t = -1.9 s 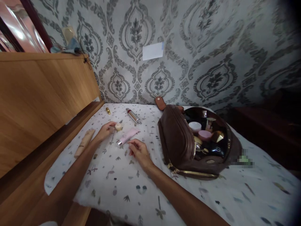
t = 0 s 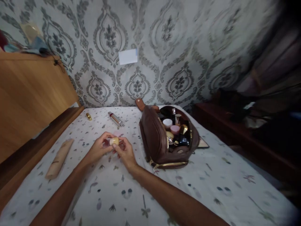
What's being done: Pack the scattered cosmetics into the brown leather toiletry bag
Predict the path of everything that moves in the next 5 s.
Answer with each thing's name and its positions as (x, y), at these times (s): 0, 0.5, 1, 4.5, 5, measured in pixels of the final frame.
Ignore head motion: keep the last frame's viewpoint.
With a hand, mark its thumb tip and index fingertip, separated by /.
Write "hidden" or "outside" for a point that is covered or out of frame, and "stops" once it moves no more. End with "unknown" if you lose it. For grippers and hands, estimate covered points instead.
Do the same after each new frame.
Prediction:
small cream jar with yellow lid: (114, 142) (118, 141) (119, 134) (162, 121) (162, 121)
right hand: (113, 144)/(116, 140) (115, 142)/(119, 141) (115, 140)/(120, 130) (158, 155)/(154, 159) unknown

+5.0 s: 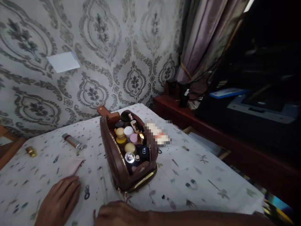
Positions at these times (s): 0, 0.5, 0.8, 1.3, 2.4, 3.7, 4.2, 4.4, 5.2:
small gold bottle: (31, 151) (31, 151) (31, 151) (31, 151) (31, 151) (42, 157) (73, 188) (73, 190) (70, 193)
left hand: (77, 192)/(81, 184) (51, 186)/(58, 179) (44, 184)/(51, 180) (48, 183)/(54, 180) (48, 176)/(54, 173) (29, 165)/(30, 164) (53, 195)/(62, 186) (54, 194)/(62, 186) (45, 189)/(44, 206)

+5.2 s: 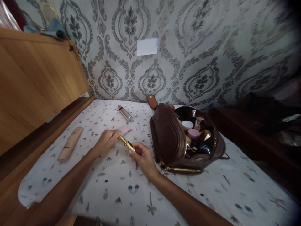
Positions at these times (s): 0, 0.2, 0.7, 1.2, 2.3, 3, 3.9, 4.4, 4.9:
small gold bottle: (127, 144) (128, 143) (127, 145) (128, 145) (128, 145) (128, 144) (127, 146) (124, 150) (118, 153)
pink tube with silver cap: (124, 131) (124, 131) (124, 131) (124, 131) (124, 131) (124, 131) (124, 131) (124, 131) (118, 135)
left hand: (122, 132)/(117, 141) (122, 137)/(124, 135) (123, 134)/(116, 142) (122, 135)/(122, 136) (123, 138)/(123, 138) (123, 138)/(123, 138) (124, 139)/(124, 140) (118, 137)/(120, 134) (113, 141)/(117, 132)
right hand: (128, 150)/(129, 148) (129, 149)/(130, 147) (127, 151)/(129, 148) (128, 150)/(130, 147) (128, 149)/(129, 148) (129, 149)/(130, 147) (127, 152)/(128, 149) (130, 155)/(128, 151) (124, 157)/(121, 153)

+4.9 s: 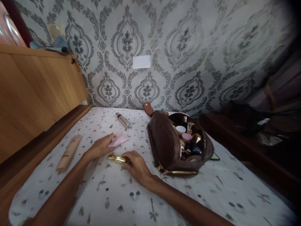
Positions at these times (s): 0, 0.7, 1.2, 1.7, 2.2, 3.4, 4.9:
silver bottle with red band: (123, 120) (122, 120) (117, 124) (125, 142) (147, 154) (166, 175) (171, 178)
left hand: (113, 147)/(117, 139) (116, 147)/(116, 140) (114, 139)/(113, 135) (111, 131)/(114, 131) (125, 140)/(126, 136) (136, 150)/(135, 156) (142, 165)/(144, 154)
right hand: (124, 163)/(121, 160) (124, 126)/(126, 123) (123, 123)/(123, 126) (138, 150)/(135, 147) (168, 163)/(162, 159) (184, 194)/(183, 177) (195, 195)/(184, 180)

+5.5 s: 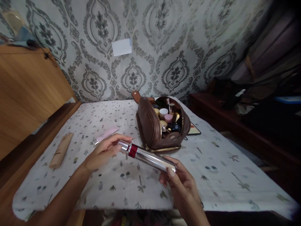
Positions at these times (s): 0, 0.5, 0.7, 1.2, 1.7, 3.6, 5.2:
silver bottle with red band: (148, 157) (145, 157) (144, 159) (145, 157) (147, 157) (212, 163) (174, 102)
left hand: (122, 144)/(130, 139) (121, 138)/(126, 137) (123, 140)/(125, 134) (120, 135)/(127, 136) (122, 140)/(126, 142) (173, 158)/(168, 148) (158, 124)/(164, 120)
right hand: (168, 166)/(162, 158) (163, 167)/(158, 159) (162, 167)/(157, 159) (165, 169)/(160, 159) (166, 167)/(161, 158) (238, 163)/(207, 150) (172, 105)/(176, 109)

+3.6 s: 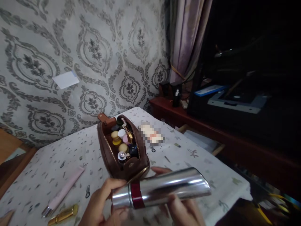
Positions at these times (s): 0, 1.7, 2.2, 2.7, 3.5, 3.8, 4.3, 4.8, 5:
silver bottle with red band: (161, 189) (112, 131) (110, 137) hidden hidden hidden hidden hidden hidden
pink tube with silver cap: (64, 191) (64, 191) (64, 191) (64, 191) (64, 191) (64, 191) (64, 191) (68, 182) (69, 181)
left hand: (122, 206)/(124, 185) (103, 161)/(112, 150) (101, 161)/(105, 151) (98, 162)/(100, 154) (99, 167)/(100, 160) (82, 171)/(84, 165) (57, 180)/(58, 180) (68, 186)/(68, 182) (68, 184)/(67, 181)
right hand: (173, 185)/(158, 169) (111, 134)/(117, 136) (103, 134)/(103, 136) (112, 137)/(109, 141) outside outside outside outside outside

